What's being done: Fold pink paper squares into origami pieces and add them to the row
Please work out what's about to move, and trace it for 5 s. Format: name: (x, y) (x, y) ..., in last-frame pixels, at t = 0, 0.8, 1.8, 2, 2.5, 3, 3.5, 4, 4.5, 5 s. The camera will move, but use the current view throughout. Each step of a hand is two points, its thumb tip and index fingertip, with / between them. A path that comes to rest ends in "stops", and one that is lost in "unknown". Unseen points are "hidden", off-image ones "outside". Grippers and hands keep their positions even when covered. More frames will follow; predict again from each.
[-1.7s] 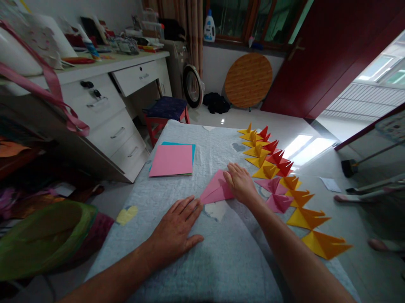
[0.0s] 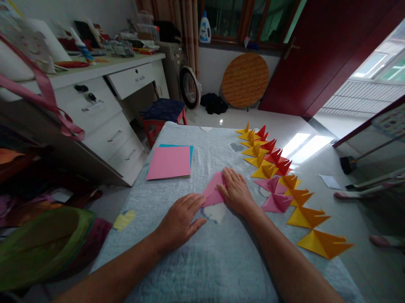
creased pink origami paper: (217, 189) (216, 193) (211, 202) (210, 201) (210, 199) (211, 192) (211, 190) (216, 189) (212, 188) (215, 194)
left hand: (204, 218)/(207, 199) (203, 199)/(201, 192) (191, 188)/(192, 182) (192, 188)/(197, 191) (189, 194)/(193, 189) (185, 187)/(185, 180) (200, 211)/(208, 211) (190, 204)/(198, 205) (193, 207)/(196, 208) (188, 197)/(194, 197)
right hand: (219, 185)/(222, 171) (225, 211)/(219, 212) (208, 220)/(206, 193) (205, 224)/(207, 189) (213, 210)/(210, 191) (221, 215)/(214, 214) (214, 213)/(214, 217) (220, 224)/(207, 204) (217, 214)/(208, 205) (222, 224)/(209, 205)

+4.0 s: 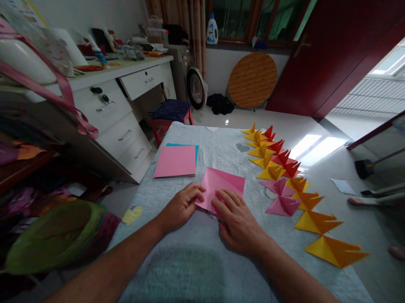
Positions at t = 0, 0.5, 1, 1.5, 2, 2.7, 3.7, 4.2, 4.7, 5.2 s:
left hand: (195, 203)/(202, 204) (197, 206)/(201, 207) (193, 195)/(199, 196) (195, 199)/(199, 202) (194, 199)/(196, 202) (194, 195)/(193, 198) (214, 228)/(219, 212) (215, 229)/(218, 209) (216, 231)/(217, 208) (216, 233)/(218, 208)
right hand: (224, 224)/(212, 203) (221, 214)/(213, 204) (226, 224)/(213, 204) (219, 223)/(217, 222) (224, 205)/(228, 214) (226, 206)/(222, 206) (228, 205)/(226, 196) (229, 203)/(227, 196) (230, 203)/(228, 197) (231, 202)/(230, 192)

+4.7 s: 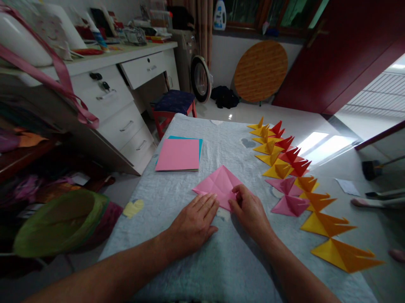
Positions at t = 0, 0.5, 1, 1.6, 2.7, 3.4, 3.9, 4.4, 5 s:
left hand: (218, 228)/(220, 204) (219, 230)/(221, 205) (217, 230)/(223, 206) (217, 229)/(222, 207) (196, 190)/(196, 191) (192, 188)/(191, 190) (189, 185)/(192, 186) (203, 219)/(207, 200) (204, 217)/(206, 199)
right hand: (234, 200)/(232, 194) (235, 199)/(235, 189) (236, 200)/(237, 191) (235, 201)/(231, 197) (216, 214)/(214, 208) (201, 239)/(204, 202) (202, 239)/(204, 202) (202, 238)/(203, 201) (216, 255)/(217, 213)

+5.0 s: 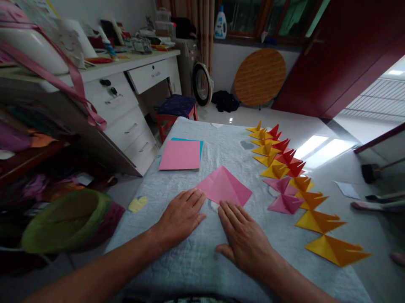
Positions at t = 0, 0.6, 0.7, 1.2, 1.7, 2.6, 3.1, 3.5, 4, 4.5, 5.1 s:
creased pink origami paper: (223, 187) (225, 188) (225, 189) (222, 188) (222, 188) (224, 194) stops
left hand: (204, 214)/(206, 197) (204, 214)/(208, 198) (206, 217)/(212, 199) (213, 217)/(215, 199) (213, 215)/(212, 196) (211, 213)/(209, 198) (211, 212)/(210, 190) (210, 211)/(209, 189) (211, 211)/(209, 190) stops
right hand: (215, 249)/(217, 210) (233, 257)/(234, 222) (235, 243)/(234, 221) (225, 175)/(222, 160) (226, 171)/(222, 162) (237, 188)/(227, 188) (234, 187)/(226, 188) (232, 187)/(226, 190) (232, 186)/(229, 189) (234, 188)/(231, 186) (234, 189)/(231, 186)

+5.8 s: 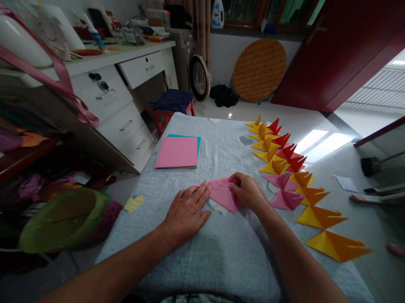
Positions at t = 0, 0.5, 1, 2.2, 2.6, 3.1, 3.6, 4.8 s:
left hand: (209, 209)/(211, 189) (209, 208)/(211, 190) (211, 210)/(213, 193) (215, 211)/(223, 191) (215, 212)/(223, 193) (215, 209)/(226, 190) (206, 204)/(209, 188) (197, 191)/(205, 181)
right hand: (233, 186)/(229, 183) (234, 187)/(229, 183) (234, 186)/(230, 183) (234, 187)/(231, 183) (207, 210)/(214, 181) (207, 202)/(219, 179) (207, 205)/(215, 181) (204, 209)/(208, 184)

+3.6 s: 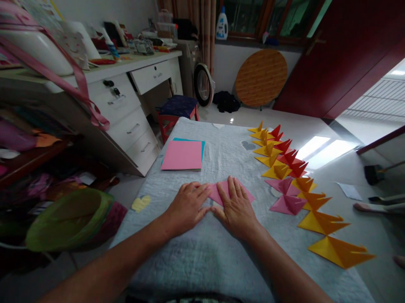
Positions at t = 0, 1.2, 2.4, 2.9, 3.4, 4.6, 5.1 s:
left hand: (210, 206)/(213, 191) (201, 193)/(209, 184) (216, 215)/(221, 190) (219, 219)/(213, 189) (208, 212)/(200, 187) (207, 181)/(214, 182) (209, 187)/(214, 184)
right hand: (211, 207)/(218, 184) (207, 211)/(211, 187) (209, 210)/(215, 186) (214, 201)/(224, 182) (232, 191)/(244, 179) (224, 212)/(222, 216) unknown

